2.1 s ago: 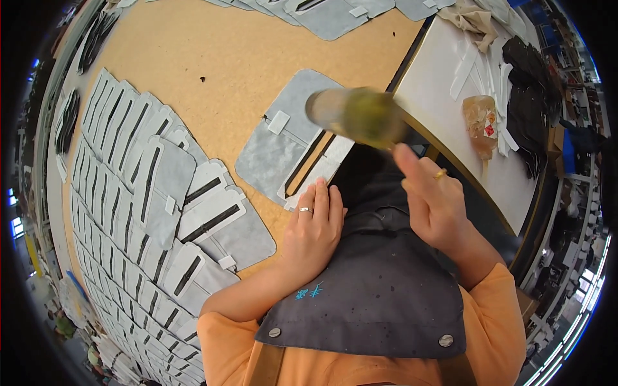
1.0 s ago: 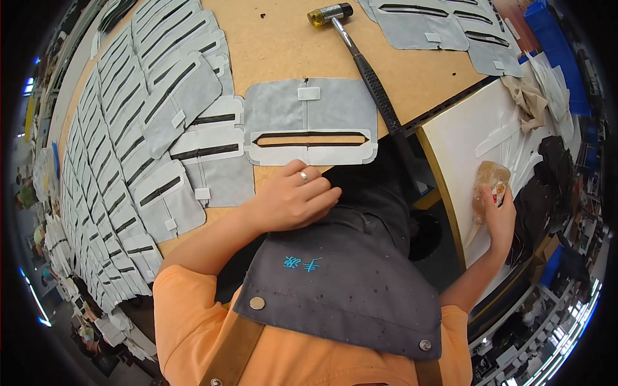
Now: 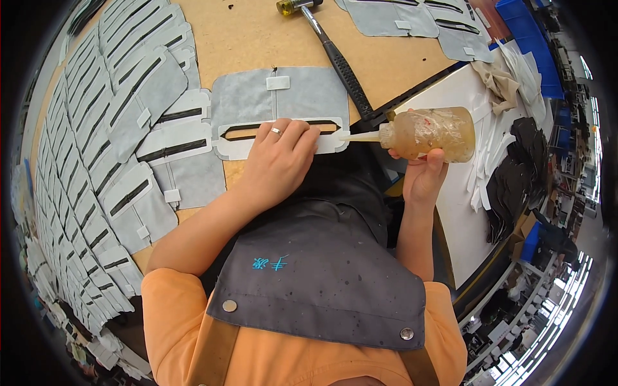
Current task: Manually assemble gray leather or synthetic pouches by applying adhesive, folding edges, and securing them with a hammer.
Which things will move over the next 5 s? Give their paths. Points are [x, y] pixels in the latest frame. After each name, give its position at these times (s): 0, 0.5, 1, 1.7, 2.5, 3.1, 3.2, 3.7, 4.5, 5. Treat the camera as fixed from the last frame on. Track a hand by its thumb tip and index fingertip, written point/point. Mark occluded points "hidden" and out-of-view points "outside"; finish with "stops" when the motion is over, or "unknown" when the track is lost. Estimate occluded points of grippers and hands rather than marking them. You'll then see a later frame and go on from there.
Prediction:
translucent amber glue squeeze bottle: [430, 134] [420, 137] [416, 144] [417, 128] [468, 133] [418, 104] [406, 99] [391, 97] [408, 100] [388, 120]
gray slotted pouch panel: [280, 111] [280, 110] [281, 110] [279, 109] [284, 106] [259, 136] [262, 136] stops
left hand: [311, 146]/[317, 131] [311, 144]/[318, 131] [310, 144]/[318, 132] [309, 144]/[320, 130] [258, 83]/[253, 71] [283, 182]/[281, 180] [287, 140]/[285, 130] [289, 128]/[290, 118] stops
right hand: [433, 150]/[430, 120] [411, 152]/[423, 124] [398, 163]/[423, 125] [401, 146]/[420, 113] [495, 147]/[463, 110] [430, 112]/[405, 91] [406, 110]/[395, 87] [373, 116]/[390, 87] [417, 110]/[405, 91] [361, 140]/[384, 110]

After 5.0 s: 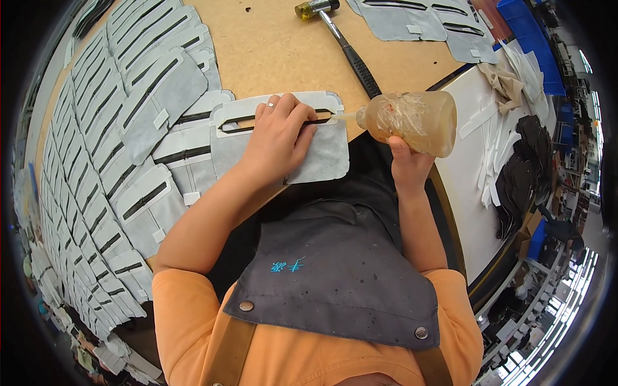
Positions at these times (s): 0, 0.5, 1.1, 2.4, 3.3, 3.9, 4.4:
translucent amber glue squeeze bottle: [408, 121] [453, 120] [487, 174] [482, 182] stops
gray slotted pouch panel: [285, 138] [281, 134] [417, 42] [411, 38] stops
gray slotted pouch panel: [190, 171] [190, 171] [190, 171] [190, 171] [209, 153] [229, 127] [229, 132]
gray slotted pouch panel: [160, 101] [160, 101] [160, 101] [158, 99] [165, 81] [172, 82] [171, 71]
gray slotted pouch panel: [201, 111] [201, 111] [201, 111] [201, 111] [208, 83] [229, 55] [223, 60]
left hand: [309, 129]/[310, 120] [305, 127]/[304, 120] [422, 22]/[422, 18] [181, 110]/[179, 108] [146, 85]/[144, 83] [129, 65]/[127, 65] [195, 86]/[186, 80]
right hand: [382, 140]/[401, 112] [477, 137]/[445, 102] [503, 192]/[489, 161] [391, 148]/[393, 130] [245, 95]/[224, 66] [257, 59]/[236, 34] [250, 64]/[221, 47]

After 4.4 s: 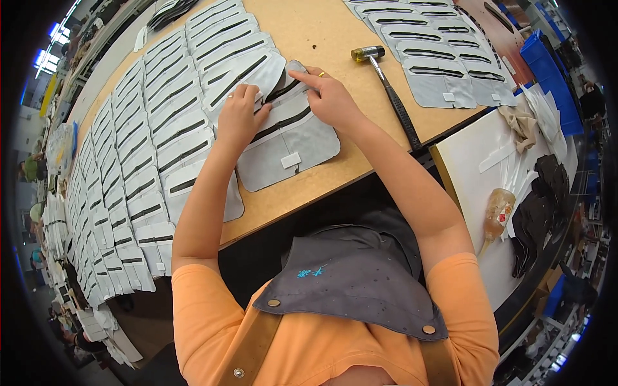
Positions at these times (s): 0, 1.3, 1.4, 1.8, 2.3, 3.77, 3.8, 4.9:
gray slotted pouch panel: [287, 143] [315, 172] [315, 170] [315, 171] [317, 171] [310, 175] stops
gray slotted pouch panel: [245, 85] [294, 107] stops
gray slotted pouch panel: [288, 87] [290, 64] stops
left hand: [261, 103]/[255, 96] [339, 167]/[343, 150] [339, 167]/[343, 149] [338, 169]/[344, 149] [335, 171]/[348, 149] [267, 166]/[269, 154] stops
right hand: [310, 93]/[289, 75] [352, 142]/[353, 129] [351, 141]/[349, 126] [360, 147]/[357, 131] [362, 164]/[360, 155] [295, 186]/[281, 176] [296, 187]/[281, 177] [308, 162]/[286, 155]

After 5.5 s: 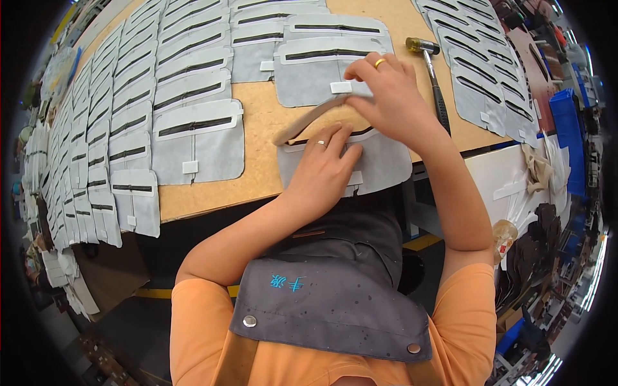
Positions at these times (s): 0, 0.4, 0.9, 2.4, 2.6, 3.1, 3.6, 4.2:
gray slotted pouch panel: [346, 150] [337, 158] [336, 154] [333, 158] [331, 158] [332, 158] [331, 157] [336, 156]
left hand: [346, 164]/[357, 144] [354, 143]/[360, 127] [351, 146]/[370, 133] [313, 162]/[331, 148] [314, 161]/[333, 144] [311, 160]/[331, 145] [286, 172]/[296, 157] [288, 183]/[301, 167]
right hand: [353, 102]/[353, 85] [389, 142]/[387, 125] [387, 143]/[384, 127] [352, 162]/[341, 149] [353, 162]/[341, 150] [363, 154]/[357, 137] [339, 167]/[324, 152] [423, 89]/[427, 71]

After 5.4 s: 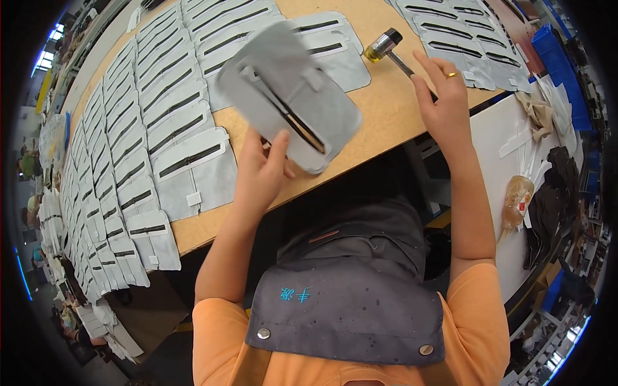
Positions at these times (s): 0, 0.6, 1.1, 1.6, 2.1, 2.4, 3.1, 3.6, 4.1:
mallet with yellow head and black grip: [410, 74] [426, 78] stops
gray slotted pouch panel: [289, 95] [288, 138] [290, 138] [293, 137] [297, 134] [296, 135] [299, 135] [302, 135] [296, 140]
left hand: [299, 142]/[297, 145] [325, 155]/[323, 137] [322, 151]/[333, 142] [300, 165]/[312, 152] [300, 166]/[306, 153] [293, 172]/[301, 158] [293, 176]/[306, 155] [287, 185]/[292, 168] [275, 207]/[279, 191]
right hand: [412, 81]/[409, 57] [362, 131]/[356, 113] [355, 139]/[352, 134] [342, 152]/[332, 136] [326, 158]/[320, 148] [323, 160]/[314, 155] [337, 165]/[326, 154] [320, 173]/[308, 161] [376, 102]/[362, 88]

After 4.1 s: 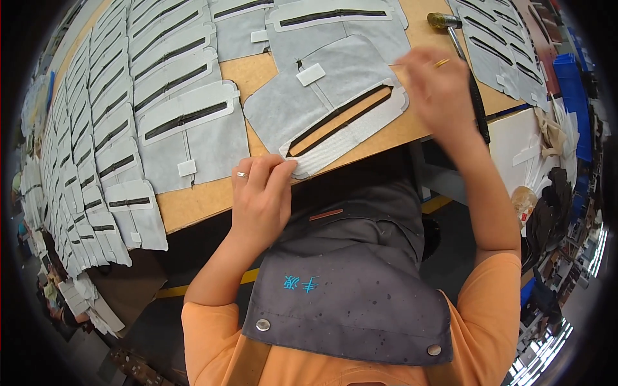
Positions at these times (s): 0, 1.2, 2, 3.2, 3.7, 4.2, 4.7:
mallet with yellow head and black grip: [466, 69] [443, 77] [446, 81] stops
translucent amber glue squeeze bottle: [523, 205] [523, 205] [538, 192] [472, 139] [481, 120] [467, 124] [521, 129]
gray slotted pouch panel: [323, 106] [335, 100] [315, 110] [316, 116] [315, 115] [318, 113] [320, 112]
left hand: [286, 179]/[295, 162] [324, 171]/[341, 150] [353, 138]/[355, 123] [358, 133]/[356, 129] [358, 134]/[356, 130] unknown
right hand: [417, 84]/[407, 66] [451, 99]/[453, 65] [545, 215]/[536, 173] [456, 165]/[475, 113] [474, 139]/[474, 97] [441, 147]/[464, 101] [545, 144]/[503, 102]

